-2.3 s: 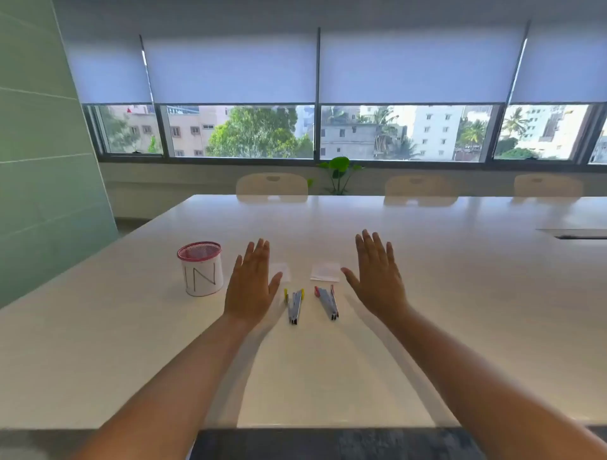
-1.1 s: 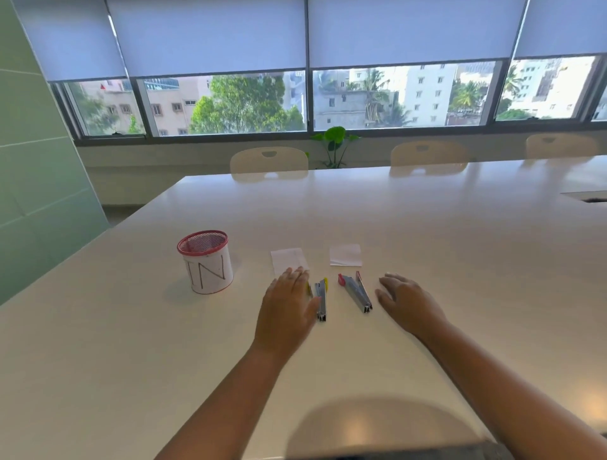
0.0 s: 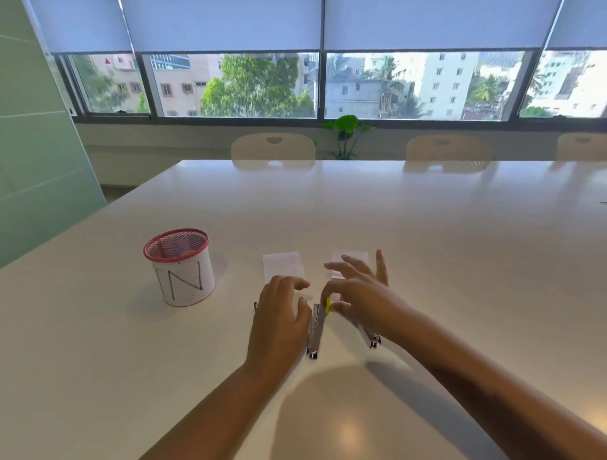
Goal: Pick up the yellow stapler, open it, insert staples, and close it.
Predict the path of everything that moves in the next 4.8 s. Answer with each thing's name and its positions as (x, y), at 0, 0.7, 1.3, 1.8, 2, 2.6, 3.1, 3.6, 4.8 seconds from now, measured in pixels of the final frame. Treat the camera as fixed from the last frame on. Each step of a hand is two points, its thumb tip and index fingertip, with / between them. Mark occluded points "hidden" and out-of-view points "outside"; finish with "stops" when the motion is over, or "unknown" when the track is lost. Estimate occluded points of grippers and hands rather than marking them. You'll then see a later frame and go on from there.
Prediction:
yellow and silver stapler: (316, 328) (321, 288) (317, 301) (321, 301) (321, 294) (303, 295) (296, 294) (281, 275) (301, 334)
left hand: (305, 293)/(309, 286) (312, 293)/(318, 282) (317, 293)/(314, 288) (311, 281)/(314, 287) (312, 285)/(310, 283) (305, 283)/(301, 288) (298, 284)/(293, 287) (241, 252)/(239, 253) (297, 274)/(307, 269)
right hand: (326, 301)/(318, 294) (343, 277)/(335, 268) (307, 280)/(304, 267) (310, 277)/(304, 262) (309, 276)/(300, 263) (296, 287)/(285, 271) (300, 282)/(287, 275) (317, 294)/(326, 286) (305, 290)/(292, 260)

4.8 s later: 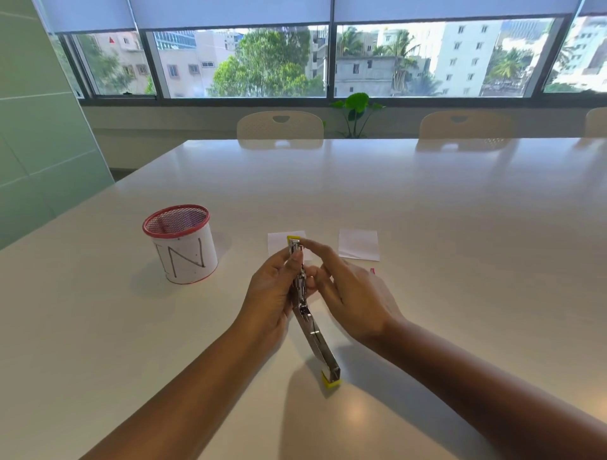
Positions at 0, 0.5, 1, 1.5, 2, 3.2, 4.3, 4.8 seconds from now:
yellow and silver stapler: (303, 311) (302, 315) (301, 318) (295, 318) (308, 300) (316, 323) stops
small blue staple box: (269, 295) (269, 295) (269, 295) (269, 295) (269, 295) (268, 270) (288, 269) (284, 268)
left hand: (300, 250)/(311, 246) (297, 251)/(312, 245) (302, 255)/(317, 246) (294, 252)/(311, 249) (248, 230)/(243, 220) (283, 278)/(255, 252) (279, 250)/(276, 257) (271, 248)/(268, 254)
right hand: (309, 267)/(295, 234) (319, 269)/(300, 248) (301, 277)/(302, 272) (300, 289)/(302, 292) (308, 275)/(309, 272) (305, 281)/(307, 257) (303, 285)/(300, 257) (301, 287)/(302, 284)

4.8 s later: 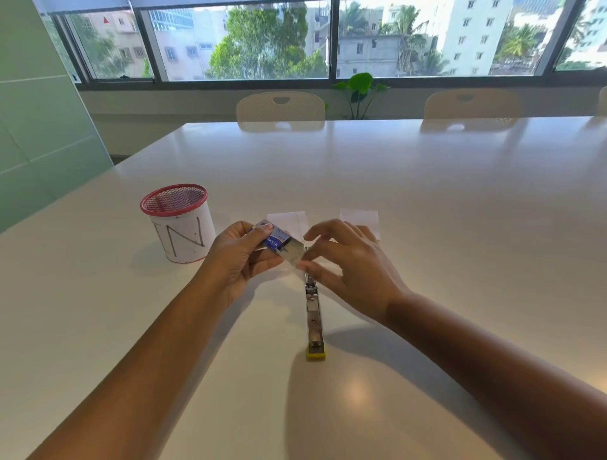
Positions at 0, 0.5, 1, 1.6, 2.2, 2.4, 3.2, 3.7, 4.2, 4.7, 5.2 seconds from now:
small blue staple box: (280, 240) (286, 241) (285, 240) (287, 241) (290, 241) (292, 239) (301, 235) (252, 255) (248, 266) stops
strip of metal staples: hidden hidden hidden (333, 233) (326, 245) (328, 245) (335, 241) (335, 255) (342, 236) (342, 244) (343, 253)
left hand: (269, 225)/(266, 232) (283, 225)/(276, 229) (280, 222)/(271, 226) (276, 228)/(276, 229) (286, 228)/(284, 224) (289, 223)/(286, 222) (303, 229)/(305, 221) (249, 243)/(251, 240) (263, 255)/(255, 230) (263, 281)/(259, 246) (294, 251)/(297, 270)
right hand: (299, 263)/(300, 260) (301, 257)/(300, 251) (301, 258)/(301, 250) (328, 230)/(331, 229) (302, 250)/(304, 245) (302, 249)/(308, 246) (308, 243)/(316, 246) (323, 246)/(312, 241) (338, 240)/(326, 227) (323, 246)/(315, 247) (306, 261)/(312, 262)

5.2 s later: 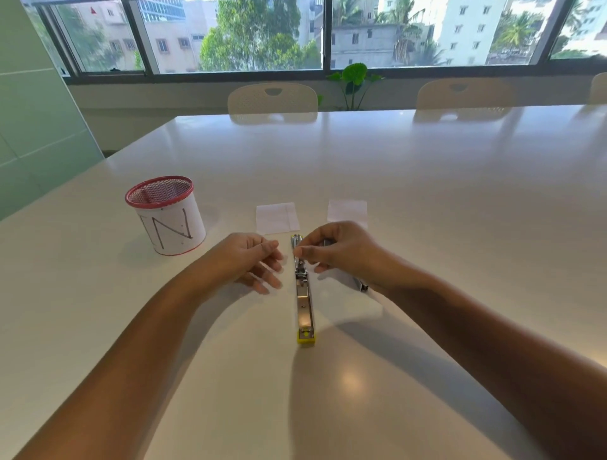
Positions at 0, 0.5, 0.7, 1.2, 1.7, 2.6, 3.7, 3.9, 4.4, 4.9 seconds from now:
yellow and silver stapler: (303, 285) (293, 274) (282, 270) (280, 268) (281, 270) (283, 267) (286, 273) (287, 273) (285, 275) (279, 268)
strip of metal staples: (327, 242) (317, 242) (336, 229) (329, 216) (311, 227) (311, 223) (313, 246) (312, 247) (307, 257) hidden
left hand: (279, 240)/(284, 259) (294, 249)/(313, 254) (292, 246)/(311, 258) (291, 248)/(311, 258) (292, 248)/(314, 261) (295, 240)/(311, 253) (300, 247)/(320, 267) (300, 250)/(321, 268) (300, 251)/(317, 271) (294, 245)/(313, 262)
right hand: (291, 250)/(297, 251) (282, 247)/(280, 244) (321, 214)/(308, 209) (325, 215)/(320, 195) (314, 220)/(309, 223) (317, 221)/(308, 221) (314, 246)/(304, 232) (312, 247)/(304, 236) (313, 254)/(300, 241) (319, 228)/(300, 225)

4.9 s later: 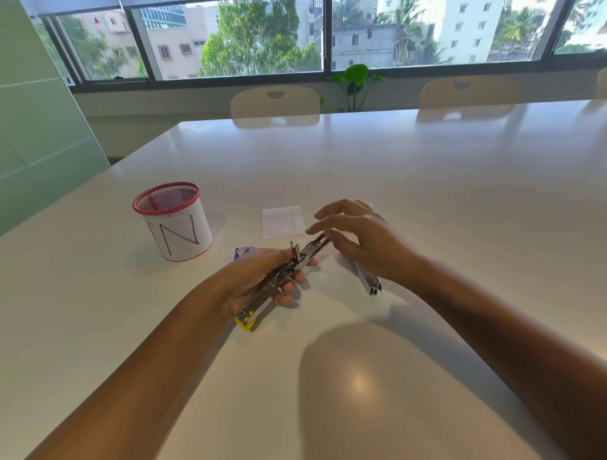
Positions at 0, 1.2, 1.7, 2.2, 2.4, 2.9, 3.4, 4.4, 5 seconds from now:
yellow and silver stapler: (286, 272) (269, 260) (275, 261) (307, 228) (313, 226) (304, 223) (294, 227) (286, 229) (287, 265)
left hand: (302, 249)/(321, 265) (279, 241)/(293, 249) (285, 243)/(302, 237) (292, 222)/(331, 235) (295, 225)/(328, 236) (310, 234)/(311, 225) (301, 238)/(299, 225) (298, 232)/(278, 238) (297, 267)/(274, 275)
right hand: (326, 232)/(307, 229) (341, 225)/(330, 213) (267, 312)/(260, 237) (297, 228)/(321, 196) (297, 230)/(309, 206) (286, 257)/(317, 186) (308, 231)/(310, 190) (335, 201)/(333, 191) (336, 216)/(340, 207)

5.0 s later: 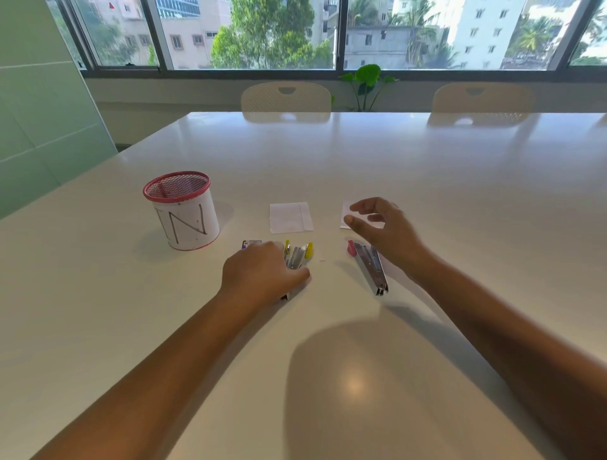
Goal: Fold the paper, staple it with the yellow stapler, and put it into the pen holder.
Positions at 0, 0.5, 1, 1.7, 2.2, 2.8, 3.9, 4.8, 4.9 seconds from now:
small white paper: (290, 217) (290, 217) (285, 215) (286, 197) (286, 208) (289, 207) (277, 196) (298, 199) (298, 199)
left hand: (304, 263)/(281, 270) (270, 198)/(255, 220) (253, 198)/(252, 207) (280, 209)/(280, 215) (282, 217)/(276, 235) (290, 221)/(287, 237) (289, 210)/(297, 210) (296, 211)/(299, 212) (295, 213)/(300, 213)
right hand: (346, 215)/(351, 206) (322, 227)/(314, 212) (305, 226)/(303, 219) (312, 205)/(310, 208) (328, 206)/(324, 206) (327, 207)/(326, 182) (297, 236)/(296, 204) (309, 204)/(306, 208) (312, 204)/(306, 209)

